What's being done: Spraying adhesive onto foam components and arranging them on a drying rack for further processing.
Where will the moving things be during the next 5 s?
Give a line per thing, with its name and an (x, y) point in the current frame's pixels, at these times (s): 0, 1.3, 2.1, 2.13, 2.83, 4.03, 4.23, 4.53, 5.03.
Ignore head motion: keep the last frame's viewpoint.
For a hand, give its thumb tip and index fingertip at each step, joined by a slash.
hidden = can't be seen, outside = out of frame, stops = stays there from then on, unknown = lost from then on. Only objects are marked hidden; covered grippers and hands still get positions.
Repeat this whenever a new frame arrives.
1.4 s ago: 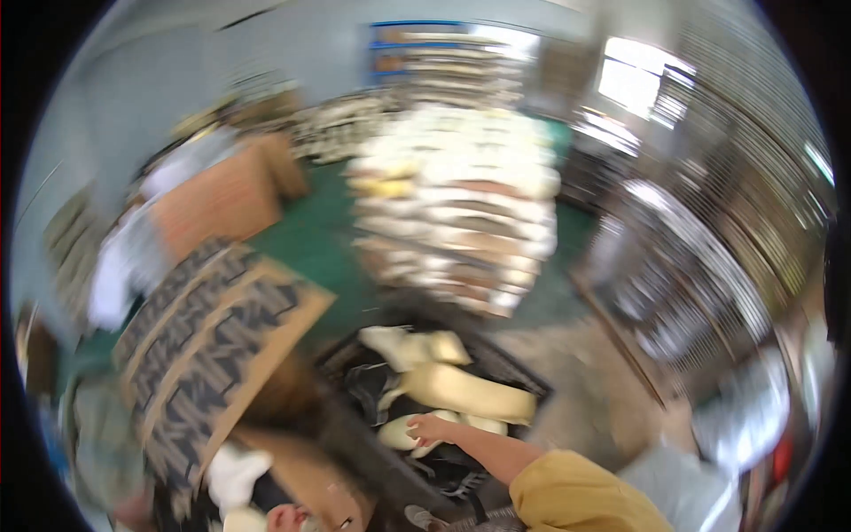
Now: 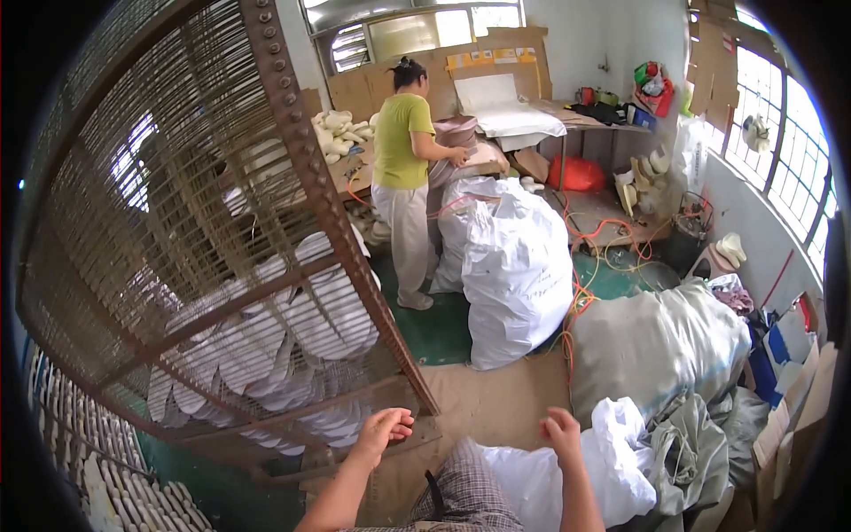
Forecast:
left hand: (397, 411)/(411, 415) (437, 218)/(444, 224) (321, 209)/(325, 212) (317, 209)/(321, 212) (324, 216)/(319, 221) (401, 416)/(378, 436) (394, 438)/(381, 459) outside (486, 494)/(480, 518)
right hand: (549, 423)/(548, 413) (510, 188)/(507, 177) (388, 199)/(383, 198) (383, 197)/(377, 197) (390, 132)/(394, 135) (490, 187)/(505, 202) (513, 232)/(528, 253) (547, 244)/(568, 259) (568, 200)/(593, 199)

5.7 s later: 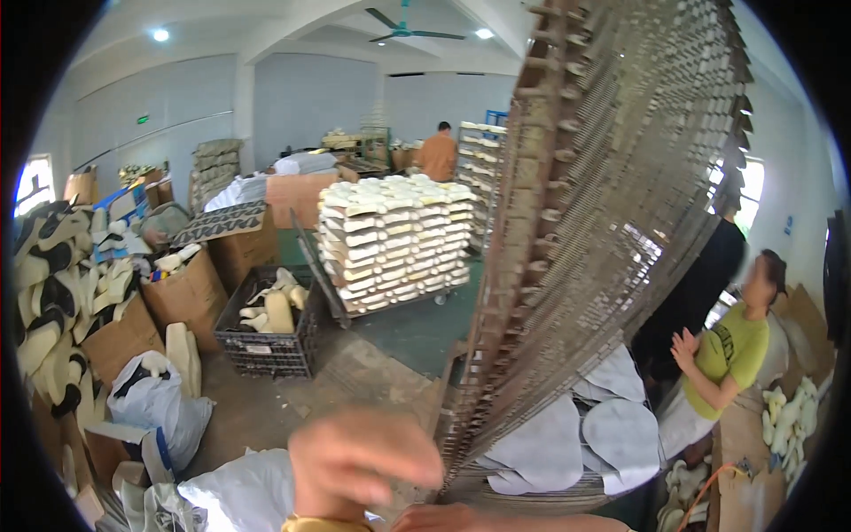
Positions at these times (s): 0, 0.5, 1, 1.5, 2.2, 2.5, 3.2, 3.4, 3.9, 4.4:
left hand: (375, 505)/(421, 473) (624, 458)/(627, 450) (728, 424)/(728, 434) (738, 494)/(735, 499) unknown
right hand: outside (624, 517)/(630, 497) outside unknown

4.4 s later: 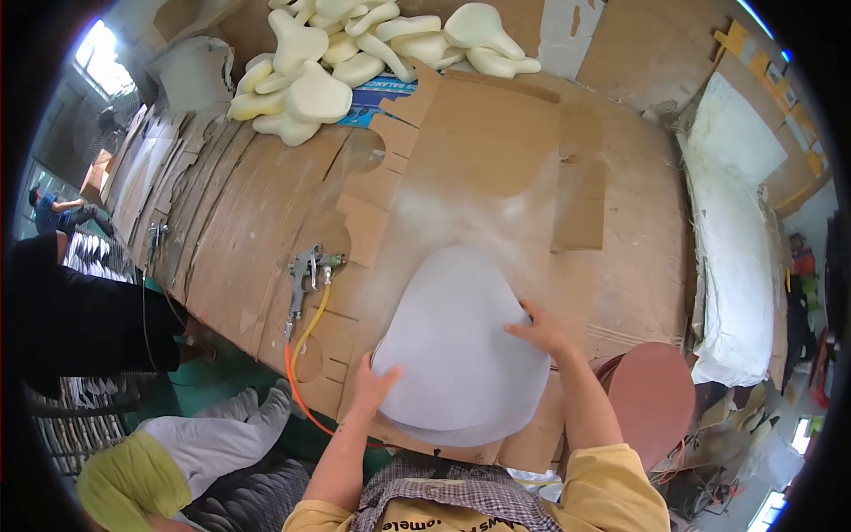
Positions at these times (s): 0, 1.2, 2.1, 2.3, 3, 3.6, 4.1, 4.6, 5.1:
stack of gray-backed brown saddle covers: (460, 351) (452, 348) (451, 355) (462, 358) (455, 368) stops
metal spray gun with hoses: (307, 271) (307, 271) (307, 271) (307, 271) (322, 309) (529, 509) outside outside outside
gray-backed brown saddle cover: (460, 346) (452, 342) (452, 351) (461, 355) (456, 363) stops
left hand: (399, 371)/(381, 355) (379, 360)/(368, 345) (371, 354)/(365, 356) (354, 356)/(347, 352) (319, 415)/(309, 423) (379, 489)/(370, 485) (289, 434)/(287, 427) (339, 457)/(339, 449) (343, 455)/(344, 450)
right hand: (507, 330)/(517, 304) (521, 357)/(534, 342) (521, 383)/(530, 372) (532, 385)/(542, 371) (326, 371)/(344, 343) outside/(487, 525) outside outside outside

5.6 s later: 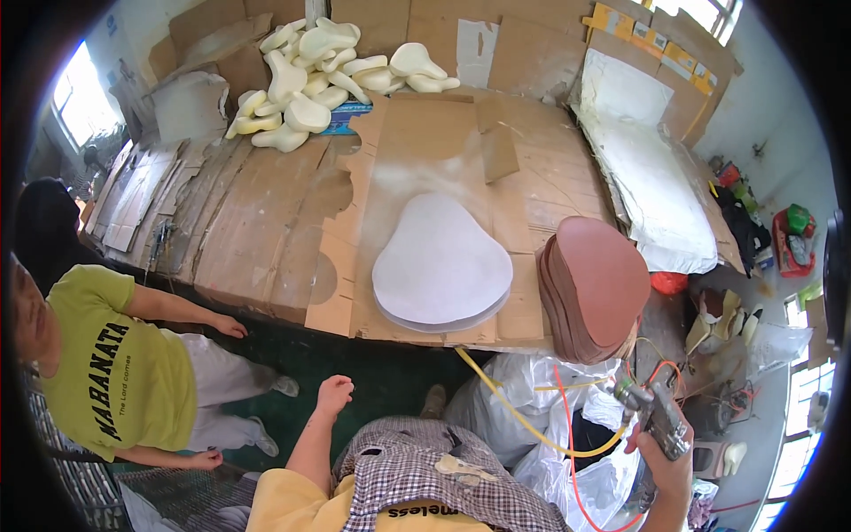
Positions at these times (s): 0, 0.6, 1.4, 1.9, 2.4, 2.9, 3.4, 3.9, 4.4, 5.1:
metal spray gun with hoses: (661, 415) (650, 379) (645, 366) (647, 350) (644, 381) (657, 376) (660, 395) (632, 364) (644, 361) (625, 368)
gray-backed brown saddle cover: (440, 263) (440, 263) (440, 263) (441, 263) (442, 257) (341, 272) (265, 306) (188, 289) hidden hidden
left hand: (351, 386)/(351, 383) (364, 355)/(362, 351) (385, 308)/(376, 299) (384, 303)/(377, 299) (394, 301)/(389, 294) (303, 272)/(301, 253) (186, 315)/(182, 301) (177, 352)/(190, 331) (344, 312)/(344, 309) (385, 300)/(375, 291)
right hand: (638, 437)/(650, 394) (633, 402)/(640, 367) (631, 393)/(632, 349) (631, 387)/(634, 342) (632, 415)/(631, 368) (652, 398)/(649, 358) (645, 416)/(653, 378) (617, 387)/(626, 345) (633, 385)/(635, 347) (618, 400)/(620, 359)

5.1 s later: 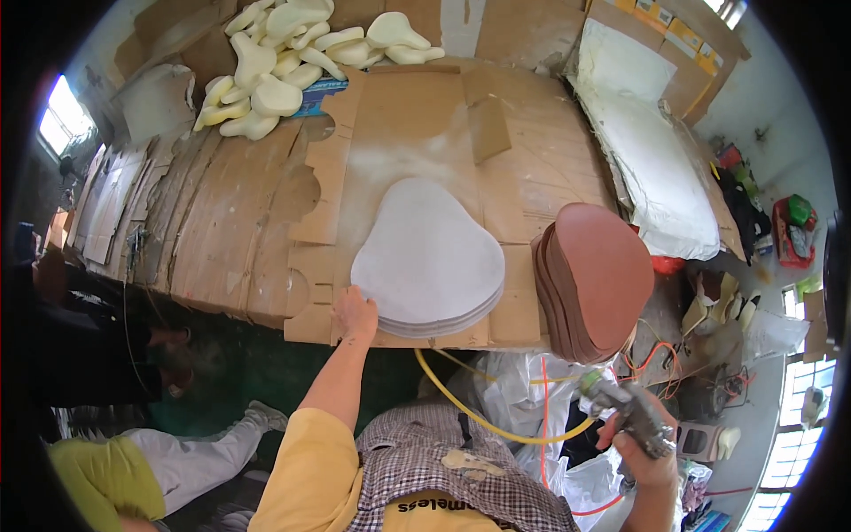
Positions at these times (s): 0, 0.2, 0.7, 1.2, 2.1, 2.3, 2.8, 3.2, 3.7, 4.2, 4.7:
metal spray gun with hoses: (633, 412) (640, 426) (650, 431) (655, 412) (665, 444) (639, 471) (658, 419) (650, 434) (642, 423) (648, 420) (658, 435)
gray-backed brown saddle cover: (428, 255) (428, 255) (429, 256) (426, 258) (201, 332) (189, 364) (177, 347) (96, 379) hidden hidden hidden
left hand: (367, 300)/(356, 290) (367, 300)/(364, 300) (374, 292)/(366, 288) (384, 303)/(372, 289) (151, 343)/(139, 331) (140, 361)/(132, 353) (147, 375)/(140, 360) (227, 353)/(228, 347) (360, 304)/(357, 293) (365, 299)/(363, 299) (365, 293)/(358, 292)
right hand: (621, 442)/(626, 389) (625, 456)/(627, 407) (631, 464)/(639, 414) (637, 437)/(647, 389) (644, 471)/(658, 420) (624, 501)/(632, 445) (636, 442)/(650, 395) (626, 465)/(635, 408) (620, 455)/(629, 401) (630, 451)/(640, 399) (642, 460)/(649, 417)

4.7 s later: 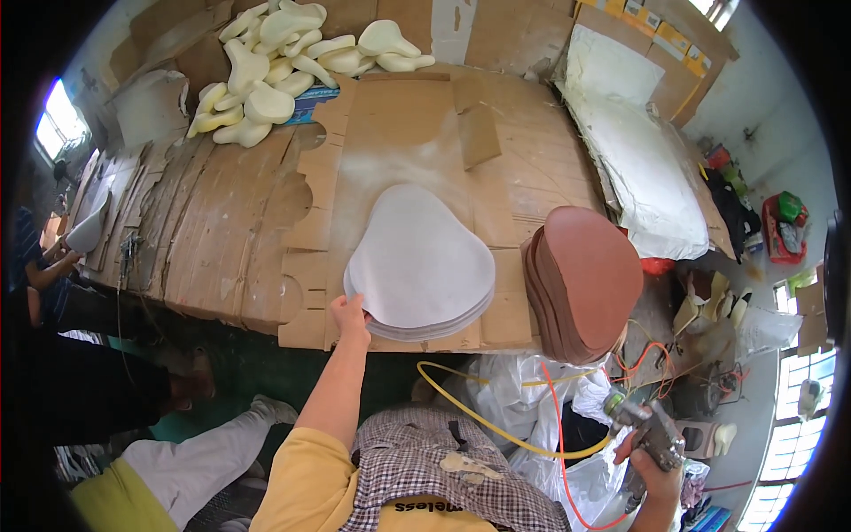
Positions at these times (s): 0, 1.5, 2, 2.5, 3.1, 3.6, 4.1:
metal spray gun with hoses: (652, 428) (619, 451) (651, 410) (633, 415) (647, 397) (638, 405) (625, 444)
gray-backed brown saddle cover: (420, 261) (219, 328) (123, 455) hidden hidden hidden hidden
left hand: (358, 297)/(351, 296) (155, 362)/(155, 333) (223, 370)/(232, 365) (343, 310)/(342, 303) (359, 304)/(351, 295) (353, 301)/(351, 297) (376, 306)/(367, 292)
right hand: (636, 453)/(642, 411) (605, 482)/(606, 430) (636, 430)/(643, 393) (616, 445)/(622, 393) (629, 423)/(636, 379) (617, 433)/(619, 391) (610, 470)/(618, 423)

